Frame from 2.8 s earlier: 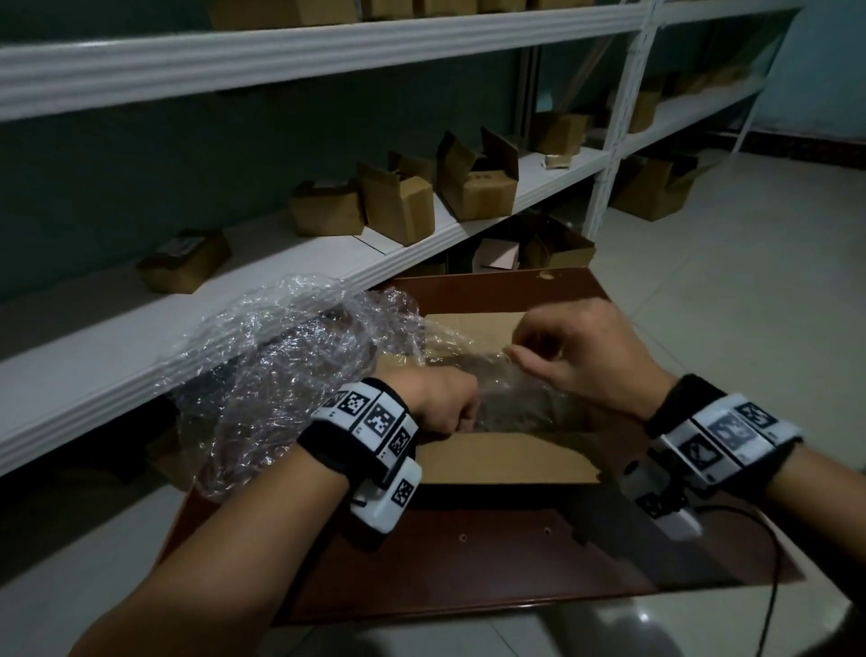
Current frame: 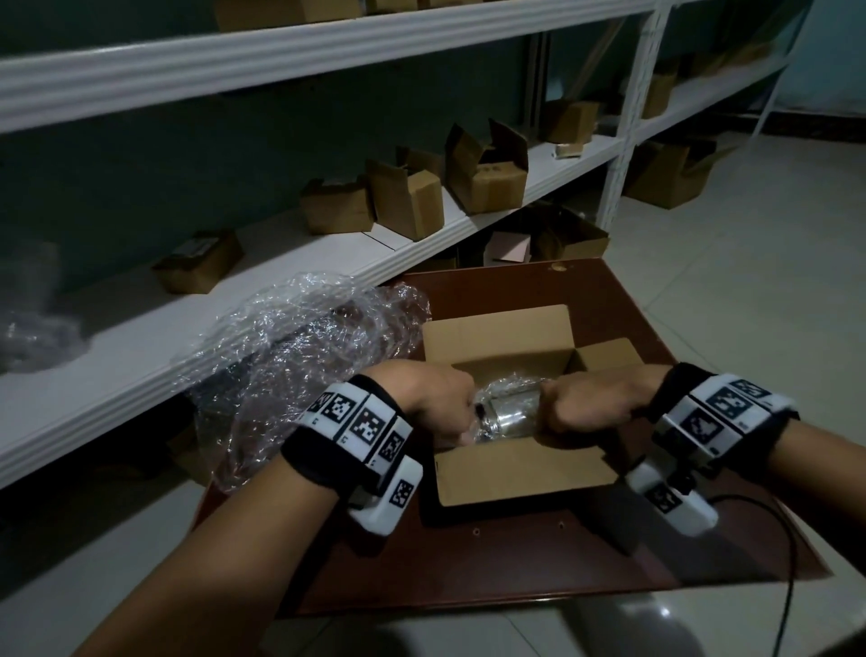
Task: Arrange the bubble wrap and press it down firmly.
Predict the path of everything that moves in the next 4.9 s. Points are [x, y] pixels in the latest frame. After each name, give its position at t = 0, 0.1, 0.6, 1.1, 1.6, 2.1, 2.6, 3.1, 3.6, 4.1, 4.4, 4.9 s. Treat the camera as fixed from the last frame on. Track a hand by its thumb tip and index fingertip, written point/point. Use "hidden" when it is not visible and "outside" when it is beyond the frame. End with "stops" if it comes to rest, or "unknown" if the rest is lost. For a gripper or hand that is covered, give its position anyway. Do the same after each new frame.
clear plastic wrap sheet: [509, 393] [510, 393] [523, 392] [508, 393] [514, 393] [509, 393] [507, 395] [487, 408] [501, 400] stops
left hand: [461, 430]/[453, 434] [455, 433]/[452, 440] [518, 463]/[485, 427] [512, 470]/[495, 420] [508, 472]/[459, 439] [509, 474]/[476, 442] [508, 469]/[491, 439] [487, 408]/[482, 399] [465, 440]/[480, 389] [510, 434]/[481, 402] [498, 442]/[483, 405] [465, 429]/[482, 405]
right hand: [542, 422]/[538, 426] [549, 423]/[546, 436] [558, 366]/[559, 373] [544, 404]/[556, 401] [561, 348]/[570, 365] [550, 401]/[552, 389] [541, 412]/[533, 377] [554, 414]/[527, 389] [559, 387]/[546, 379] [563, 424]/[537, 395] [553, 426]/[540, 395] [548, 418]/[550, 405]

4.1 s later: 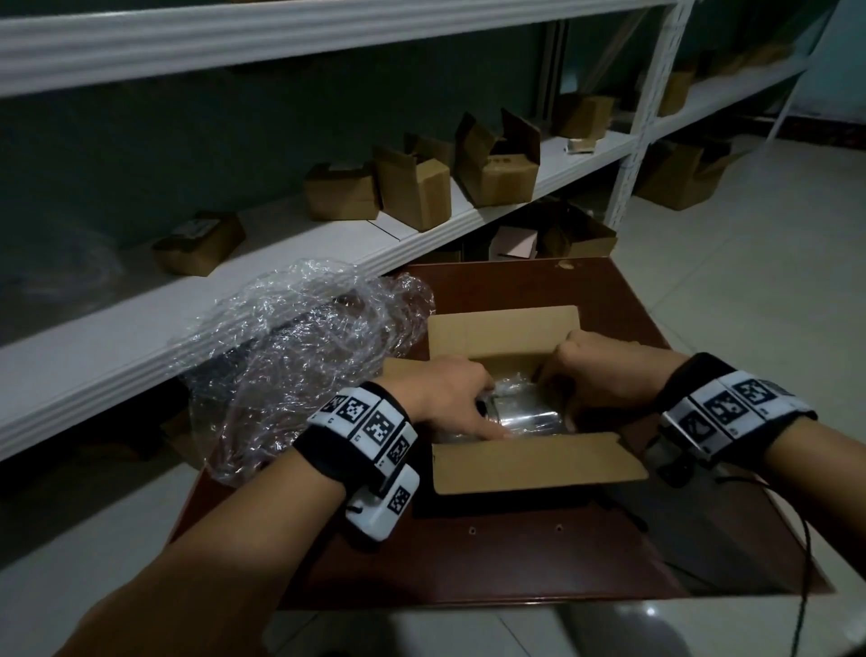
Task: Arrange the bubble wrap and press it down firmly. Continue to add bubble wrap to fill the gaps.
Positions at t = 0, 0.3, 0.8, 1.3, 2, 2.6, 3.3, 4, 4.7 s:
clear plastic wrap sheet: [506, 400] [510, 399] [507, 401] [501, 404] [502, 397] [498, 400] [460, 408] stops
clear plastic wrap sheet: [321, 341] [321, 341] [321, 341] [321, 341] [321, 341] [321, 341] [342, 332] [342, 340] [357, 311]
left hand: [512, 434]/[483, 399] [498, 441]/[484, 403] [465, 426]/[483, 402] [454, 436]/[495, 389] [461, 412]/[454, 428] [470, 390]/[470, 400] [393, 304]/[368, 289] [374, 426]/[355, 387] [335, 304]/[334, 305]
right hand: [565, 425]/[540, 395] [556, 427]/[543, 395] [550, 419]/[553, 405] [548, 421]/[543, 405] [551, 409]/[561, 400] [566, 412]/[564, 399] [538, 374]/[539, 378] [532, 385]/[526, 377] [539, 379]/[529, 372]

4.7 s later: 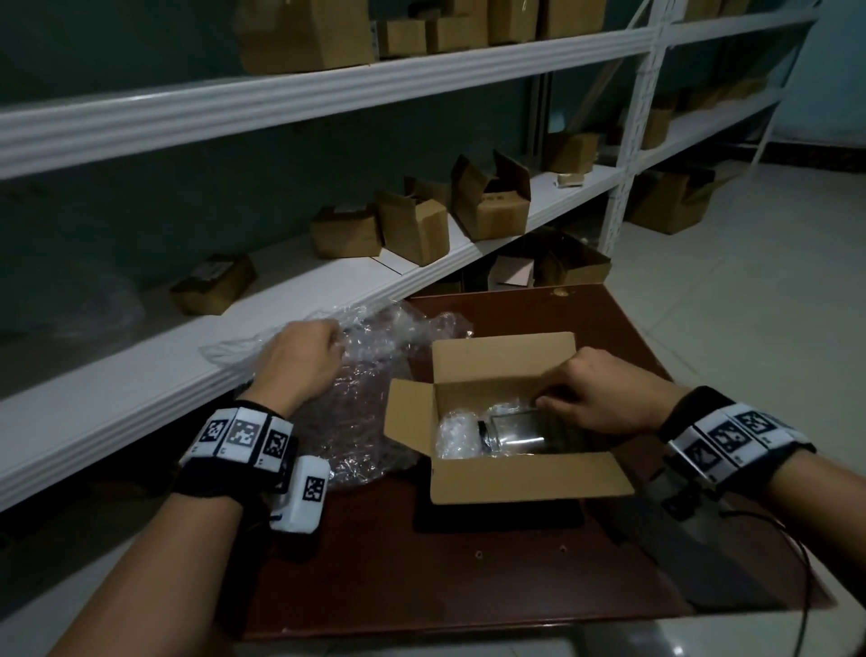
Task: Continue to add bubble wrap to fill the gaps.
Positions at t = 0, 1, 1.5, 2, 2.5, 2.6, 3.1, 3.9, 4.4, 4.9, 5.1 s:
clear plastic wrap sheet: [363, 344] [517, 363] [519, 381] [513, 396] [520, 390] [520, 391] [522, 388] [540, 376] [539, 376] [529, 380] [527, 381]
left hand: [342, 338]/[341, 339] [484, 443]/[482, 427] [506, 446]/[458, 451] [471, 458]/[473, 390] [449, 442]/[477, 410] [451, 438]/[477, 416] [472, 415]/[483, 382] [463, 462]/[481, 415] [456, 446]/[474, 433] [454, 421]/[442, 413] [450, 434]/[453, 425]
right hand: [535, 403]/[526, 396] [641, 254]/[630, 267] [547, 364]/[533, 331] [553, 452]/[526, 384] [544, 443]/[523, 407] [543, 444]/[522, 403] [543, 438]/[519, 400] [539, 440]/[520, 403] [543, 441]/[522, 406] stops

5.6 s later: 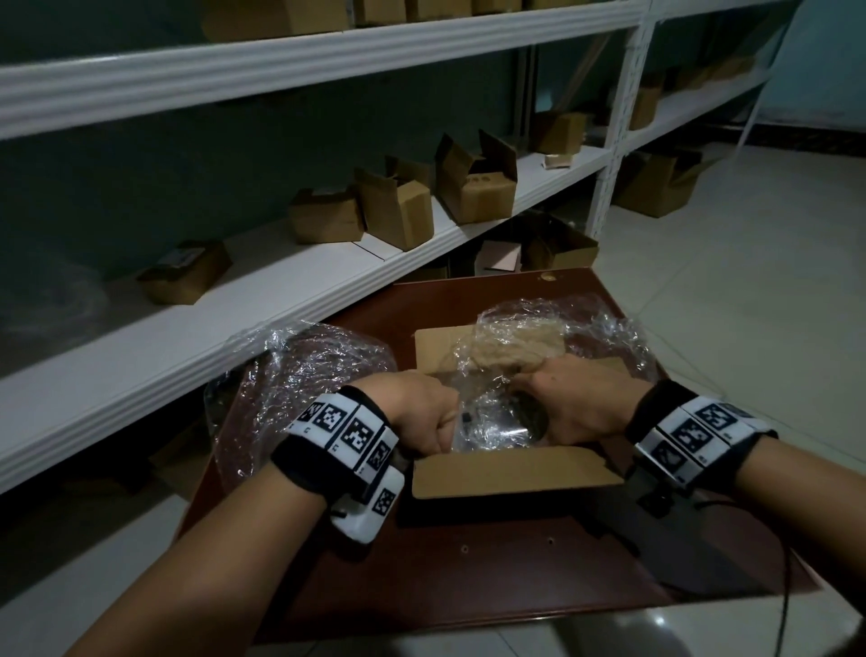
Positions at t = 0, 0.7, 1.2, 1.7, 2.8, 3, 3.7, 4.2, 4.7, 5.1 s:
clear plastic wrap sheet: [517, 371] [516, 366] [525, 362] [521, 385] [525, 385] [523, 386] [514, 397] [512, 406] [508, 411] [508, 413]
left hand: [436, 454]/[443, 459] [453, 410]/[466, 394] [477, 430]/[487, 374] [473, 431]/[486, 394] [480, 436]/[499, 378] [471, 440]/[492, 398] [483, 452]/[493, 391] [484, 451]/[493, 392] [485, 451]/[493, 390] [493, 449]/[504, 381]
right hand: [527, 439]/[511, 396] [525, 434]/[503, 390] [525, 437]/[509, 392] [506, 362]/[488, 314] [520, 437]/[509, 403] [520, 443]/[506, 406] [527, 440]/[494, 395] [562, 424]/[524, 381] [558, 401]/[535, 390] [558, 419]/[534, 402]

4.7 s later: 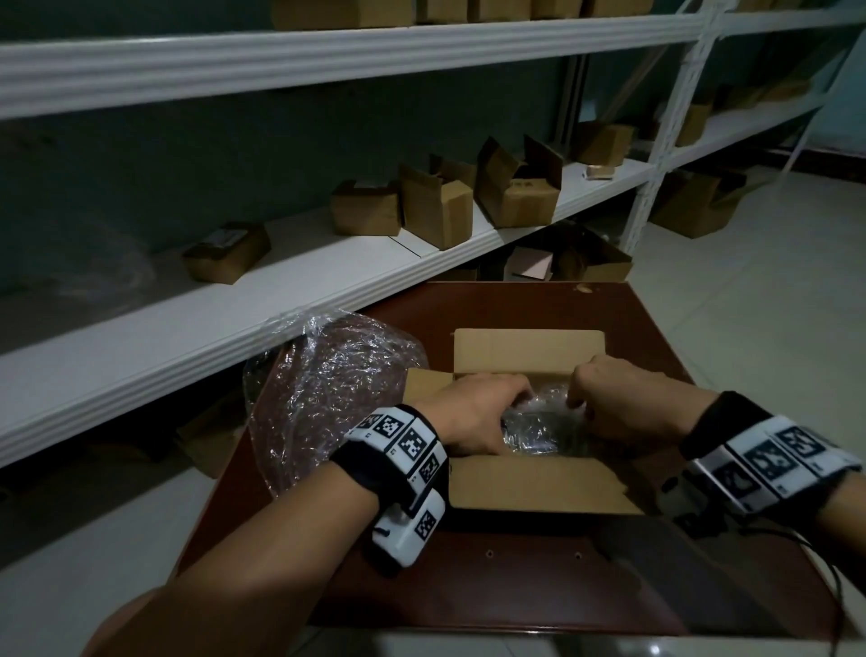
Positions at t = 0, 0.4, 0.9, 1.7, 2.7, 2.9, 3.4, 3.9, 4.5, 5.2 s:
left hand: [515, 458]/[527, 397] [525, 457]/[541, 389] [522, 463]/[550, 398] [520, 460]/[548, 402] [484, 459]/[525, 402] [477, 454]/[512, 407] [474, 435]/[508, 410] [477, 452]/[483, 435] [468, 448]/[488, 459] [476, 442]/[490, 449]
right hand: [595, 415]/[570, 402] [593, 433]/[569, 414] [585, 437]/[560, 412] [588, 436]/[543, 384] [563, 438]/[540, 398] [569, 439]/[537, 397] [585, 429]/[548, 390] [585, 412]/[571, 395] [560, 391]/[590, 406] [579, 435]/[560, 426]

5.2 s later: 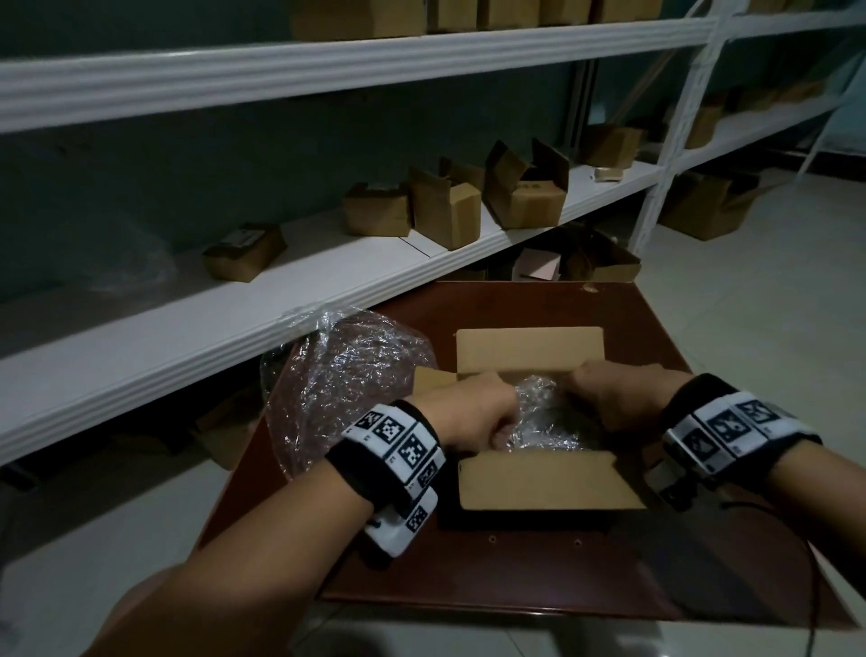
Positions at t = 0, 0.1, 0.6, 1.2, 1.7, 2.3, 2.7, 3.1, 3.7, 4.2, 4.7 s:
clear plastic wrap sheet: [544, 416] [542, 417] [536, 422] [535, 425] [534, 430] [544, 425] [545, 424] [531, 422] stops
left hand: [480, 432]/[494, 438] [488, 425]/[498, 416] [480, 455]/[525, 393] [489, 437]/[526, 399] [507, 445]/[531, 394] [506, 446]/[532, 399] [520, 448]/[529, 405] [475, 435]/[488, 403] [489, 434]/[487, 424] [354, 304]/[313, 276] [284, 326]/[276, 307]
right hand: [581, 428]/[562, 418] [581, 432]/[562, 413] [585, 414]/[537, 384] [587, 450]/[539, 392] [550, 439]/[536, 400] [604, 432]/[540, 395] [574, 428]/[536, 394] [576, 420]/[537, 387] [580, 424]/[540, 391] [570, 385]/[555, 383] [574, 384]/[556, 376]

